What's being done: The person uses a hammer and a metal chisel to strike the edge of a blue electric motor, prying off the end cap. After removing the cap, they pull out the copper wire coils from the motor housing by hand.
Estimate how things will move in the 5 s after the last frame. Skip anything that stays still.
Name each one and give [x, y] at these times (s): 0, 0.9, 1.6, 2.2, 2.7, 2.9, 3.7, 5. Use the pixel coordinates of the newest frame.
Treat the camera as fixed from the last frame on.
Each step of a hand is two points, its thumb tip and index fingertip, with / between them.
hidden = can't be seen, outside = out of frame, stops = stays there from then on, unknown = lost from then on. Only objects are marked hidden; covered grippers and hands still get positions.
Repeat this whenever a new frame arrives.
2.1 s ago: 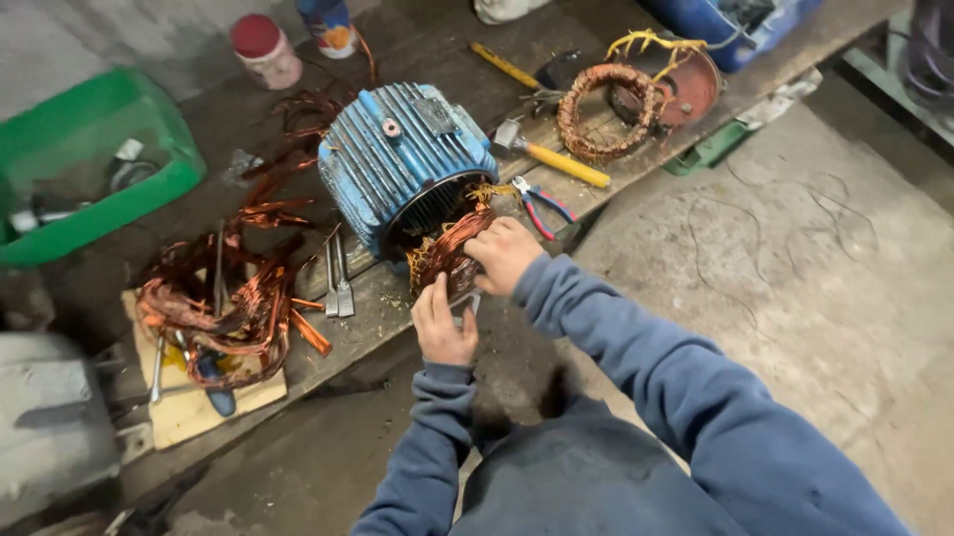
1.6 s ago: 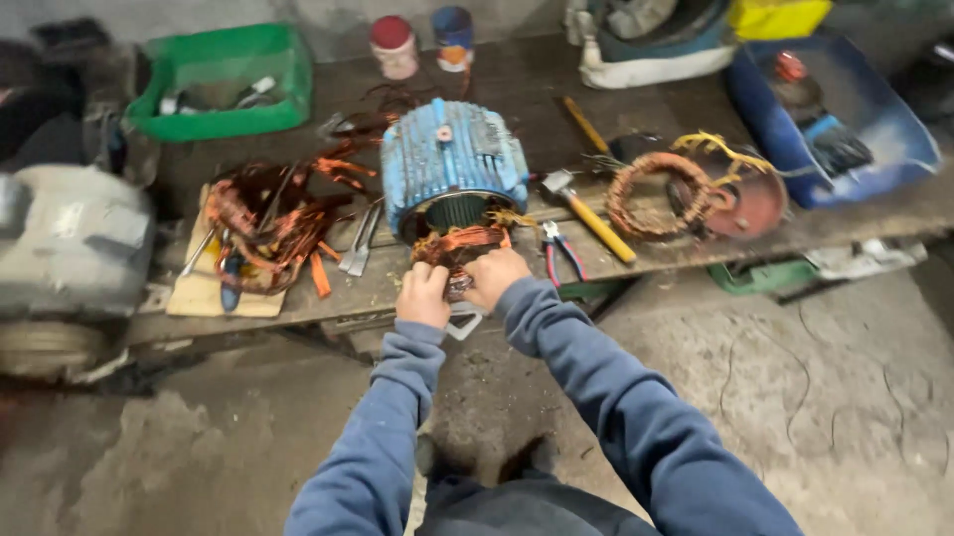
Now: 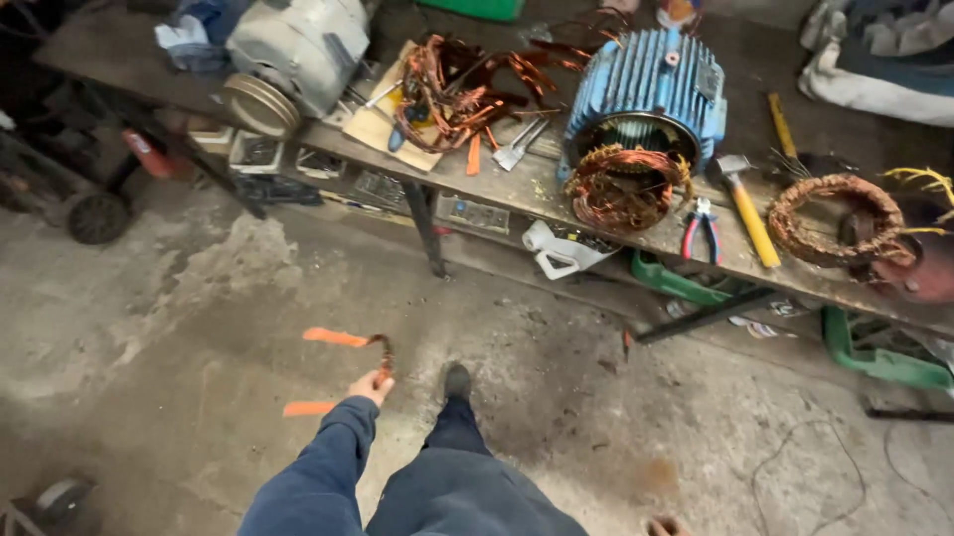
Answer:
copper winding bundle with yellow lacing: [623, 188] [623, 188] [601, 173] [584, 165] [598, 185] [599, 181] [602, 174] [603, 199]
U-shaped copper coil section: [380, 365] [462, 80] stops
left hand: [401, 377]/[392, 369] [535, 227]/[544, 190] [567, 252]/[576, 217] [559, 266]/[567, 246] [557, 244]/[539, 214] [573, 246]/[544, 210] [575, 249]/[558, 213] [571, 257]/[575, 234]

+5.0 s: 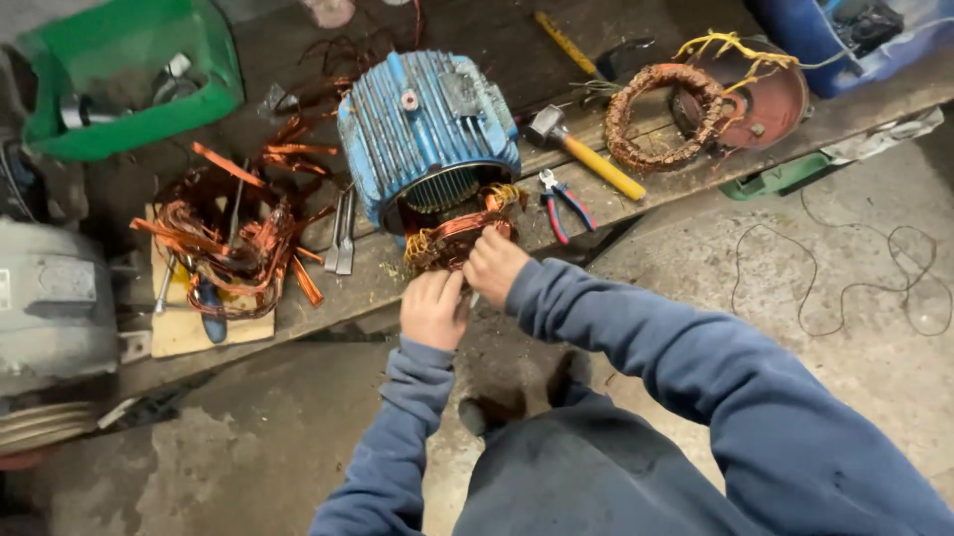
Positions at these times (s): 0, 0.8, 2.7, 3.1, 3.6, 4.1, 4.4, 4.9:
blue finned electric motor housing: [428, 138] [428, 138] [428, 138] [428, 138] [428, 138] [428, 138] [428, 138] [386, 104]
copper winding bundle with yellow lacing: [458, 241] [491, 242] [454, 226] [421, 213] [395, 224] [395, 224] [395, 224] [464, 206]
bent copper coil section: hidden hidden [677, 535] [679, 505] [546, 417] [205, 178] [159, 198] [159, 198]
left hand: [463, 294]/[454, 270] [479, 258]/[458, 216] [442, 203]/[420, 199] [436, 189]/[423, 182] [374, 278]/[348, 248] [204, 370]/[204, 363] [227, 301]/[221, 292] [438, 127]/[423, 96]
right hand: [481, 272]/[481, 260] [478, 293]/[477, 273] outside [654, 518]/[671, 532] [524, 442]/[538, 439] [126, 300]/[118, 244] [297, 279]/[299, 248] [418, 248]/[428, 238]

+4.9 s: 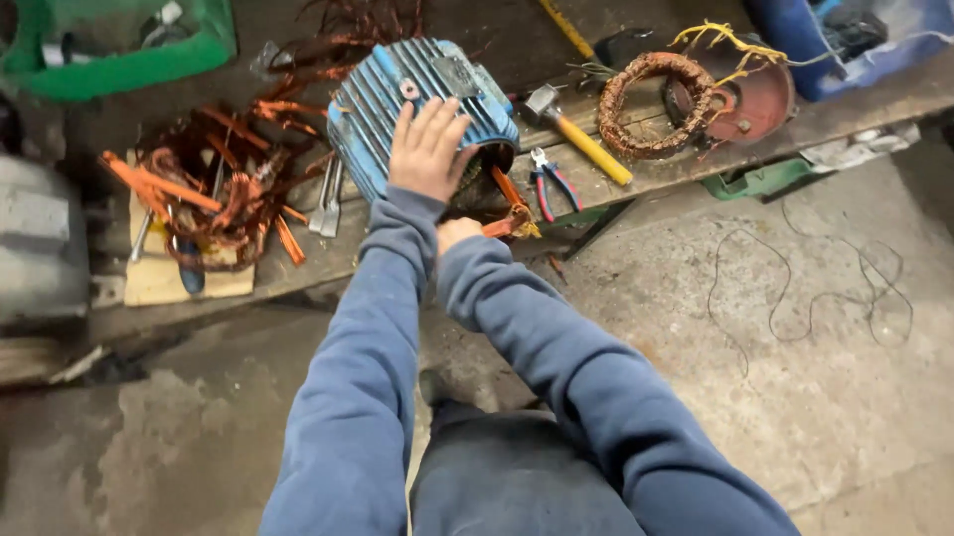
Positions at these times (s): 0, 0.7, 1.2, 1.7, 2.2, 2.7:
blue finned electric motor housing: [422, 122] [436, 187] stops
bent copper wire strand bundle: hidden [756, 446] [613, 440] [432, 407] [297, 396] [149, 178]
left hand: [472, 146]/[461, 115] [586, 354]/[586, 332] [587, 479]/[585, 442] [432, 442]/[427, 430] [292, 425]/[286, 420] [155, 239]/[136, 217]
right hand: [439, 258]/[448, 248] [744, 425]/[729, 434] [630, 405]/[614, 410] [680, 401]/[696, 387] [644, 450]/[646, 441] [628, 444]/[629, 432]

